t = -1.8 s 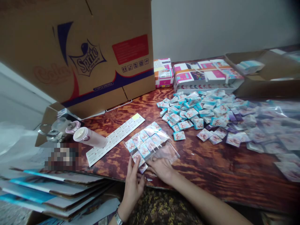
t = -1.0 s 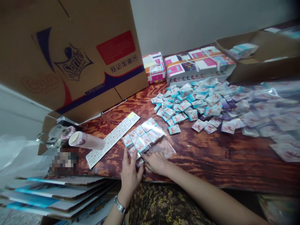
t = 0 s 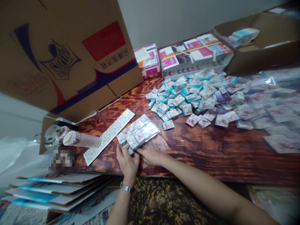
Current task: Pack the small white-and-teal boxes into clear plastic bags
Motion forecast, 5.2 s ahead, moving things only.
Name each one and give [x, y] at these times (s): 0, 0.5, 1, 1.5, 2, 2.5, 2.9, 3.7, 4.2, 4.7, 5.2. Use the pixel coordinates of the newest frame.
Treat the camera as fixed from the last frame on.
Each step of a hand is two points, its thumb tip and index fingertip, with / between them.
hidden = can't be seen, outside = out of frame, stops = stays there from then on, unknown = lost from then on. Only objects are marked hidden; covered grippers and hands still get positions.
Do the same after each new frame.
clear plastic bag filled with small white-and-teal boxes: [139, 136] [140, 136] [140, 137] [140, 137] [148, 134] [148, 132] [146, 132] [143, 134] stops
left hand: [135, 152]/[129, 145] [135, 155]/[127, 144] [130, 154]/[125, 144] [131, 165]/[122, 152] [130, 156]/[128, 144] [133, 157]/[135, 158] [133, 157]/[134, 158] [126, 156]/[130, 159] [124, 151]/[128, 156] [127, 150]/[131, 155] [130, 148]/[130, 153]
right hand: [143, 157]/[137, 150] [144, 157]/[138, 150] [144, 157]/[138, 150] [133, 160]/[129, 158] [134, 152]/[128, 144] [139, 149]/[134, 146] [147, 145]/[143, 142] [128, 163]/[129, 162] [131, 160]/[130, 159] [132, 159]/[133, 158] [134, 164]/[134, 164]

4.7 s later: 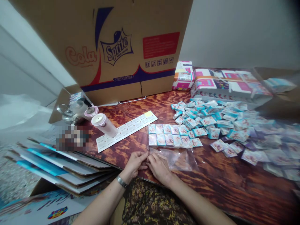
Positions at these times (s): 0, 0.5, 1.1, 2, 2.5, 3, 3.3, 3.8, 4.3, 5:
left hand: [150, 152]/[149, 157] [151, 150]/[148, 154] [150, 151]/[146, 155] [150, 151]/[146, 155] [150, 153]/[147, 154] [164, 172]/[170, 164] [166, 170]/[171, 163] [171, 177]/[174, 167] [171, 177]/[173, 168] [167, 170]/[171, 165]
right hand: [149, 162]/[148, 161] [149, 167]/[148, 168] [147, 163]/[147, 161] [217, 197]/[218, 203] unknown

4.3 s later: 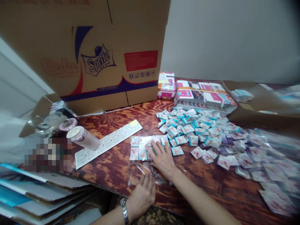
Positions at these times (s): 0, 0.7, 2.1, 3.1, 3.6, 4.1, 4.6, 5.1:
clear plastic bag filled with small white-and-teal boxes: [150, 153] [150, 153] [150, 150] [149, 148] [149, 147] stops
left hand: [154, 191]/[155, 180] [149, 183]/[153, 178] [140, 166]/[143, 165] [142, 145]/[142, 145] [145, 165]/[153, 156] [147, 163]/[156, 153] [145, 162]/[158, 153] [144, 162]/[157, 153]
right hand: [152, 158]/[147, 145] [155, 187]/[153, 167] [159, 163]/[154, 162] [153, 148]/[154, 148] [153, 148]/[153, 147] [170, 170]/[171, 156] [177, 155]/[174, 157] [175, 148]/[173, 154]

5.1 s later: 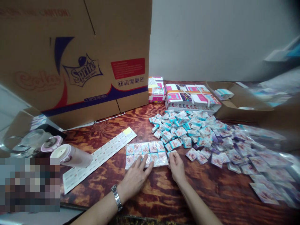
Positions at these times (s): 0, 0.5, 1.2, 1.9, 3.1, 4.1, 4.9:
clear plastic bag filled with small white-and-teal boxes: [146, 154] [146, 155] [145, 155] [145, 156] [146, 154] [139, 160] [139, 160]
left hand: [141, 173]/[153, 162] [143, 173]/[155, 161] [147, 174]/[153, 161] [130, 175]/[125, 170] [126, 155]/[125, 161] [117, 149]/[118, 144] [119, 146]/[120, 139]
right hand: [170, 153]/[169, 159] [171, 155]/[171, 152] [155, 164]/[150, 158] [144, 165]/[140, 161] [144, 166]/[139, 160] [130, 140]/[128, 139] [125, 134]/[123, 133]

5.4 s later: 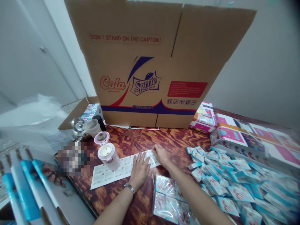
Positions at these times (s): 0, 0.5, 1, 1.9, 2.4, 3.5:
clear plastic bag filled with small white-and-teal boxes: [171, 201] [171, 201] [171, 201] [181, 204] [179, 202] [178, 201]
small white sticker label: [154, 152] [154, 151] [155, 149] [183, 190] stops
left hand: [148, 165]/[150, 158] [147, 165]/[146, 156] [147, 164]/[145, 153] [164, 191]/[169, 183] [176, 220]/[183, 207] outside/[185, 209]
right hand: [154, 150]/[153, 150] [154, 152]/[152, 151] [159, 149]/[158, 147] [187, 197]/[187, 193] [186, 197]/[185, 192] outside/[183, 196]

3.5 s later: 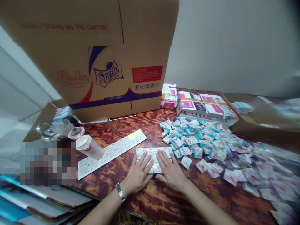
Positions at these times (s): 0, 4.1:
right hand: [157, 174]/[156, 156] [194, 206]/[188, 205]

